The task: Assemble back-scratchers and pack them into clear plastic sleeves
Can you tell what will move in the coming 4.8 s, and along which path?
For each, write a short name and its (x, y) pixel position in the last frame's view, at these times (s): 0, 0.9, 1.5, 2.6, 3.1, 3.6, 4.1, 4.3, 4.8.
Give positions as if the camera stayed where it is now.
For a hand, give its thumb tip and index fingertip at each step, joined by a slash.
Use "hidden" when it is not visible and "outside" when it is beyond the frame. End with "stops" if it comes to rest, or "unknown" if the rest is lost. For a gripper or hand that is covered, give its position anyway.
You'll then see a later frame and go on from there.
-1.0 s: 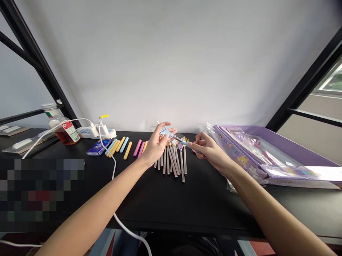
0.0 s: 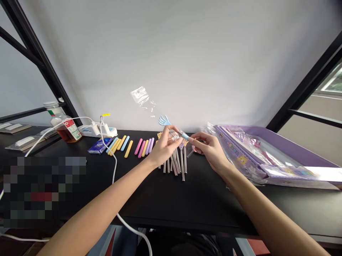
blue back-scratcher: (180, 132) (164, 137) (168, 135) (170, 135) (170, 134) (174, 161) (181, 184) (182, 187) (183, 187)
clear plastic sleeve: (159, 126) (154, 126) (165, 131) (164, 130) (166, 129) (173, 158) (186, 194) (188, 195) (189, 193)
small pink label card: (200, 150) (200, 150) (200, 150) (200, 150) (200, 150) (200, 150) (201, 149) (200, 149) (196, 140)
right hand: (187, 138)/(190, 142) (182, 155)/(189, 149) (182, 152)/(191, 151) (184, 148)/(188, 147) (183, 151)/(188, 154) (190, 179)/(200, 175) (206, 152)/(198, 148) (204, 152)/(197, 149) (196, 139)/(199, 142)

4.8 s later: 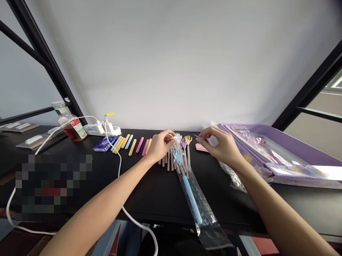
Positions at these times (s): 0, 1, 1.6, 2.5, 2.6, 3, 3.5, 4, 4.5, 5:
blue back-scratcher: (187, 185) (188, 187) (190, 189) (188, 182) (188, 182) (186, 179) (185, 176) (187, 176) (186, 177) (186, 170)
clear plastic sleeve: (193, 191) (193, 194) (194, 195) (192, 188) (191, 188) (190, 185) (189, 180) (190, 179) (188, 181) (186, 169)
small pink label card: (200, 138) (184, 141) (184, 137) (180, 135) (179, 136) (179, 136) (177, 135) (176, 139) (172, 138) (171, 129)
left hand: (177, 140)/(176, 138) (176, 141)/(183, 138) (181, 145)/(183, 137) (178, 141)/(180, 132) (178, 141)/(180, 132) (178, 140)/(180, 132) (178, 139)/(178, 131) (175, 138)/(176, 130) (176, 138)/(175, 129) (177, 140)/(172, 123)
right hand: (200, 138)/(203, 140) (190, 143)/(185, 144) (191, 139)/(188, 140) (183, 135)/(178, 134) (183, 135)/(178, 134) (184, 135)/(177, 134) (184, 139)/(174, 137) (188, 139)/(186, 138) (179, 160)/(193, 157) (180, 155)/(191, 157)

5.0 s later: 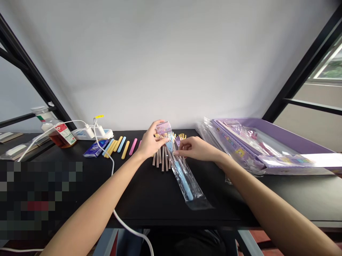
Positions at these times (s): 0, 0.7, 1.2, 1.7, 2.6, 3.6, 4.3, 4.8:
blue back-scratcher: (179, 170) (205, 128) (247, 141) stops
clear plastic sleeve: (180, 169) (206, 126) (248, 138) (244, 139) stops
small pink label card: (164, 128) (176, 99) (226, 117) stops
telescopic metal rod with yellow claw: hidden hidden hidden hidden (174, 146) (190, 122) (199, 118) (199, 119)
yellow handle grip: hidden hidden (153, 146) (153, 146) (153, 146) (163, 136) (163, 141) (163, 140)
left hand: (170, 139)/(164, 122) (190, 137)/(189, 135) (240, 152)/(243, 145) (208, 136)/(212, 134) (150, 136)/(151, 140) (164, 136)/(160, 141) (171, 136)/(175, 134) (171, 136)/(172, 139)
right hand: (173, 155)/(185, 155) (203, 133)/(218, 137) (249, 143)/(251, 142) (237, 118)/(234, 118) (175, 150)/(176, 141) (185, 121)/(188, 124) (194, 117)/(198, 118) (192, 117)/(196, 119)

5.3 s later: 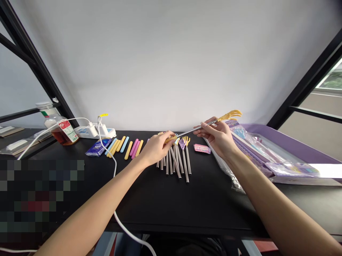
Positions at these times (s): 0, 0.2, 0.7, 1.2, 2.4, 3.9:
telescopic metal rod with yellow claw: (208, 124) (206, 128) (199, 133) (191, 132) (195, 141) (217, 127)
yellow handle grip: (167, 141) (167, 139) (163, 142) (159, 138) (171, 143) (134, 131)
left hand: (177, 139)/(176, 140) (174, 140)/(174, 140) (176, 142)/(174, 146) (169, 138)/(167, 144) (182, 145)/(178, 141) (148, 133)/(147, 135)
right hand: (201, 124)/(205, 125) (200, 126)/(205, 129) (191, 131)/(196, 135) (204, 131)/(205, 127) (192, 143)/(197, 149) (292, 114)/(286, 121)

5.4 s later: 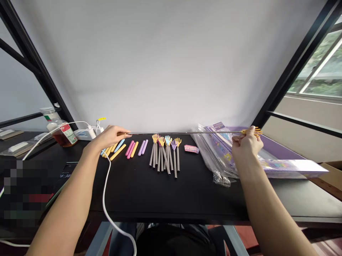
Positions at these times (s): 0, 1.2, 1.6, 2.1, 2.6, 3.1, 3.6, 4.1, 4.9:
telescopic metal rod with yellow claw: (192, 133) (183, 131) (182, 138) (184, 127) (185, 135) (180, 128) (177, 126) (194, 130) (183, 145)
yellow handle grip: (120, 134) hidden (162, 142) (173, 153) (174, 160) (170, 146) (168, 152) (180, 149) (198, 147)
clear plastic sleeve: hidden hidden hidden (210, 154) (210, 154) (209, 146) (181, 142) (177, 148) (153, 136)
right hand: (248, 123)/(248, 133) (219, 120)/(221, 133) (183, 132)/(185, 142) (206, 123)/(205, 125) (216, 142)/(212, 140) (204, 134)/(207, 134) (191, 132)/(195, 136) (193, 127)/(192, 135) (187, 149)/(184, 146)

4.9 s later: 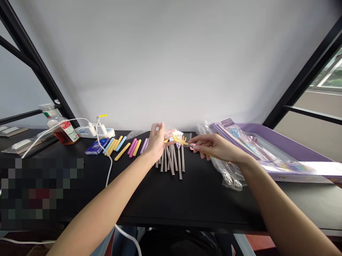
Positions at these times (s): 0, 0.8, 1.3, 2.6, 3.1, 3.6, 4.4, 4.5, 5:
telescopic metal rod with yellow claw: (188, 144) (189, 146) (180, 139) (157, 119) (156, 114) (164, 116) (189, 134) (190, 135) (191, 153)
yellow handle grip: (206, 146) (209, 146) (198, 146) (179, 136) (171, 130) (178, 136) (188, 164) (188, 166) (208, 186)
clear plastic sleeve: (156, 134) (163, 135) (169, 136) (163, 122) (166, 126) (172, 126) (190, 148) (190, 149) (203, 177)
left hand: (166, 120)/(163, 126) (170, 127)/(171, 127) (180, 131)/(182, 131) (175, 124)/(175, 125) (183, 135)/(180, 132) (191, 139)/(189, 141) (196, 176)/(194, 176) (196, 178)/(195, 177) (183, 132)/(181, 131)
right hand: (193, 148)/(190, 145) (193, 149)/(194, 150) (186, 145)/(196, 146) (189, 147)/(200, 140) (192, 147)/(191, 141) (189, 145)/(192, 144) (190, 135)/(191, 139) (190, 135)/(192, 140) (188, 153)/(196, 154)

